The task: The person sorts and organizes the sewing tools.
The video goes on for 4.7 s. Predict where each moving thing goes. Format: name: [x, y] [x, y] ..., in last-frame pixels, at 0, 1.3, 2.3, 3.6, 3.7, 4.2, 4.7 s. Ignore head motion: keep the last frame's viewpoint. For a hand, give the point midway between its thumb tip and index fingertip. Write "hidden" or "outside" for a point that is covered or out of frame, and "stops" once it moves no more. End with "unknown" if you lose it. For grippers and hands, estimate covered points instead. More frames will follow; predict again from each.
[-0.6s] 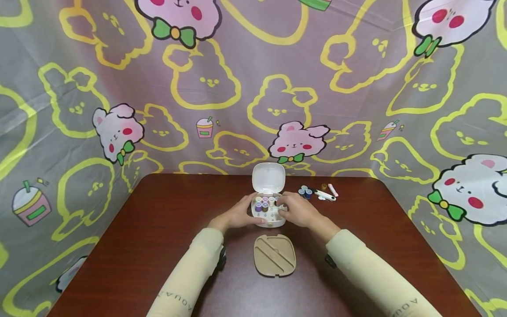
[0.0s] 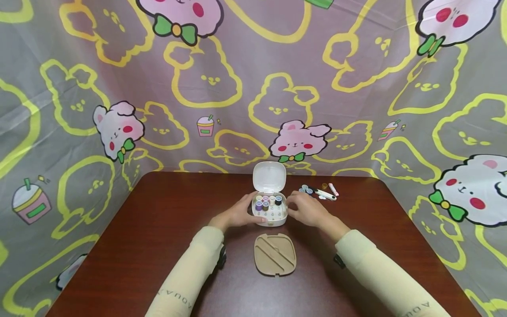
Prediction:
blue thread spool: [309, 192] [309, 192] [309, 194] [306, 198] [305, 198] [301, 198] [299, 199]
right hand: [286, 209] [312, 194] [310, 192] [306, 196] [305, 196] [303, 195] [300, 194]

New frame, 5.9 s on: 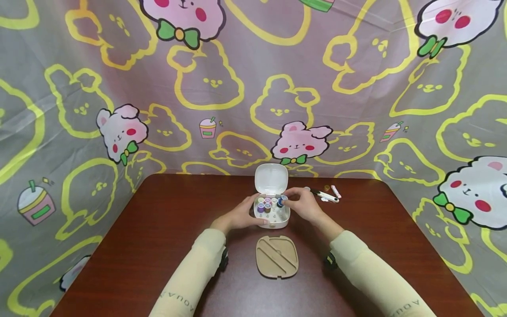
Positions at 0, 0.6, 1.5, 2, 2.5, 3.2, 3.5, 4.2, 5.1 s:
blue thread spool: [284, 201] [278, 203] [275, 205] stops
right hand: [282, 199] [276, 203] [274, 206] [273, 207] [274, 208] [274, 207] [274, 207] [283, 206] [302, 201]

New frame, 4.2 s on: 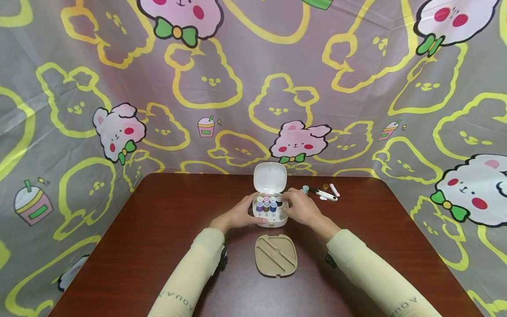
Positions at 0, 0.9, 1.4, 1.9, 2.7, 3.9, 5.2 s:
dark gray thread spool: [302, 192] [302, 192] [302, 192] [302, 194] [299, 195] [295, 198] [286, 199]
right hand: [282, 205] [301, 200] [305, 196] [304, 194] [299, 194] [295, 195] [284, 198]

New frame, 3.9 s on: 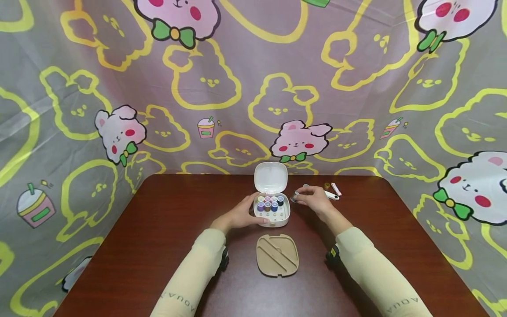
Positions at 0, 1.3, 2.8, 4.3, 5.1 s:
dark gray thread spool: [295, 197] [286, 198] [282, 203] stops
right hand: [296, 195] [285, 198] [280, 204] stops

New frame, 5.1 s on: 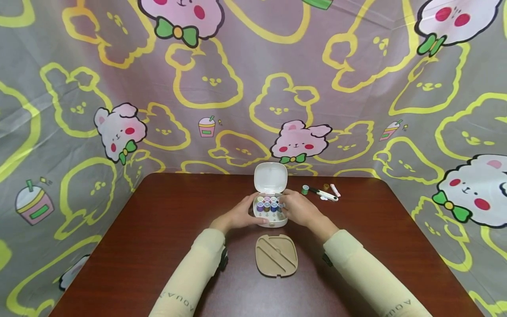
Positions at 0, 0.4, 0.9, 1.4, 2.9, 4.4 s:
green thread spool: [305, 190] [305, 190] [305, 190] [305, 190] [305, 190] [293, 194]
right hand: [281, 208] [282, 207] [283, 209] [286, 209] [308, 190] [293, 192]

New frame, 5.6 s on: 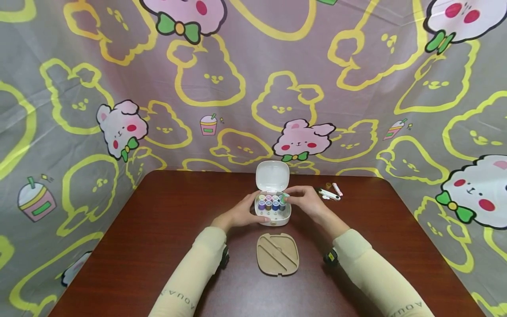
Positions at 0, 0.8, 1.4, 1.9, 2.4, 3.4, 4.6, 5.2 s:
green thread spool: [284, 198] [276, 204] [271, 206] [268, 208] [264, 210] stops
right hand: [283, 196] [275, 203] [269, 206] [266, 207] [263, 209] [263, 210] [265, 210] [272, 212]

